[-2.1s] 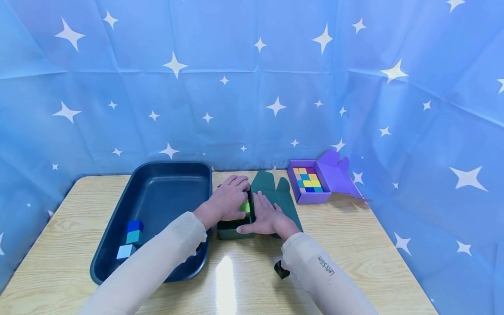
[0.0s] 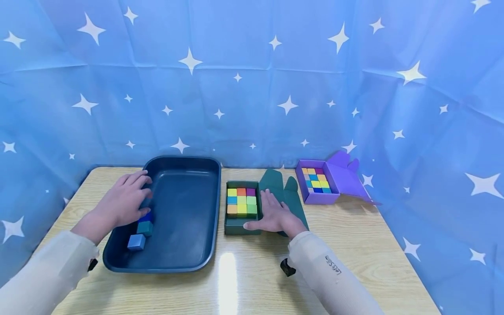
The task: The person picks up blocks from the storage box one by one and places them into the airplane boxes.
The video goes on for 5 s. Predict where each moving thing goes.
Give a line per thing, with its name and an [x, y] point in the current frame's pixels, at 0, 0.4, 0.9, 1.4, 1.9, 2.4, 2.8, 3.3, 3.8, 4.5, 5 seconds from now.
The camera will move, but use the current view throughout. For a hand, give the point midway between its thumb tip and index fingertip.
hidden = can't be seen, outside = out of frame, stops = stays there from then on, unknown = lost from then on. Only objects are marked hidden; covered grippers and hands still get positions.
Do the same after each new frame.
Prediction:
dark blue block: [146, 217] [146, 215] [146, 215] [146, 216] [146, 216] [156, 200] [207, 196] [232, 210] [234, 216] stops
left hand: [155, 206] [149, 216] [148, 216] [146, 215] [150, 218] [160, 201] [214, 196] [240, 208] [240, 213] [240, 210] [226, 204]

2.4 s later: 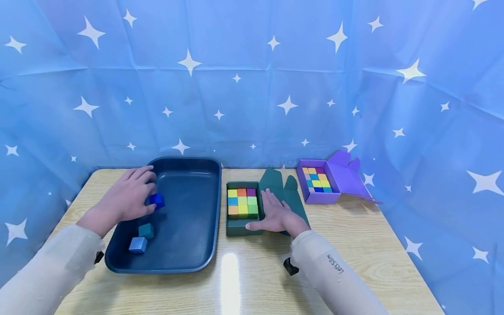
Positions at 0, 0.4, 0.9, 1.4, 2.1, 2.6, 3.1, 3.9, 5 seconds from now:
dark blue block: [157, 201] [208, 197] [233, 210] [235, 216] stops
teal block: [146, 231] [146, 231] [146, 231] [146, 231] [146, 231] [146, 231] [146, 231] [147, 231] [147, 219]
left hand: [161, 202] [214, 197] [241, 209] [241, 214] [240, 211] [226, 205] [171, 208] [150, 231] [148, 220]

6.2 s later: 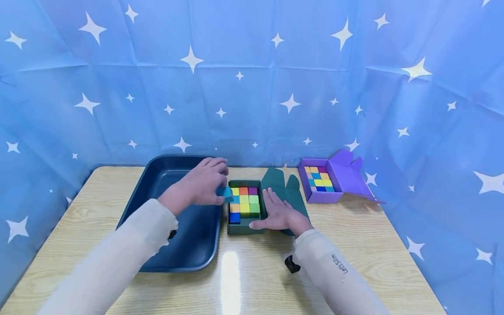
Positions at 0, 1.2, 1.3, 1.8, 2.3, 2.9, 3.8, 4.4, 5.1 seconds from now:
teal block: [226, 194] [246, 218] stops
light blue block: [139, 243] [139, 243] [139, 243] [139, 243] [139, 243] [141, 243] [154, 223] [216, 206] [254, 212]
left hand: [231, 195] [249, 214] [249, 213] [238, 205] [178, 211] [149, 243] [158, 224] [222, 206] [258, 211]

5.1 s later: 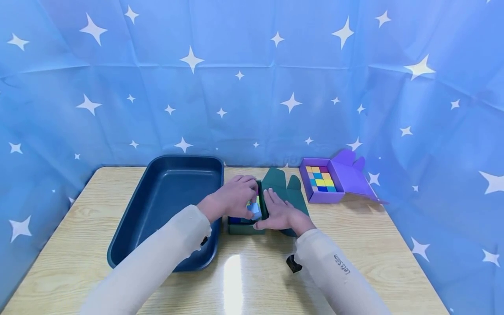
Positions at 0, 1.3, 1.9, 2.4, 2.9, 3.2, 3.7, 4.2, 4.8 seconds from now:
left hand: [258, 211] [263, 212] [262, 213] [245, 207] [219, 222] [192, 226] [159, 220] [151, 210] [147, 209]

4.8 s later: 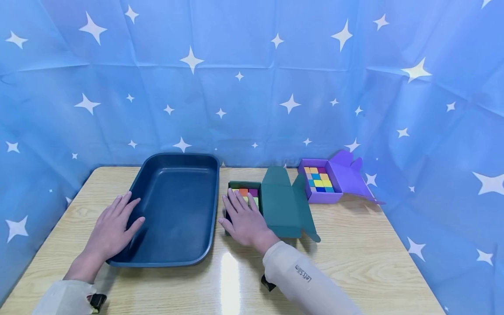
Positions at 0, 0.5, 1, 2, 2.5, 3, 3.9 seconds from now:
dark green cardboard box: [263, 208] [262, 218] [264, 221] [289, 224] [307, 226] [324, 227] [349, 223]
right hand: [227, 208] [225, 214] [227, 213] [253, 211] [272, 209] [288, 211] [314, 223]

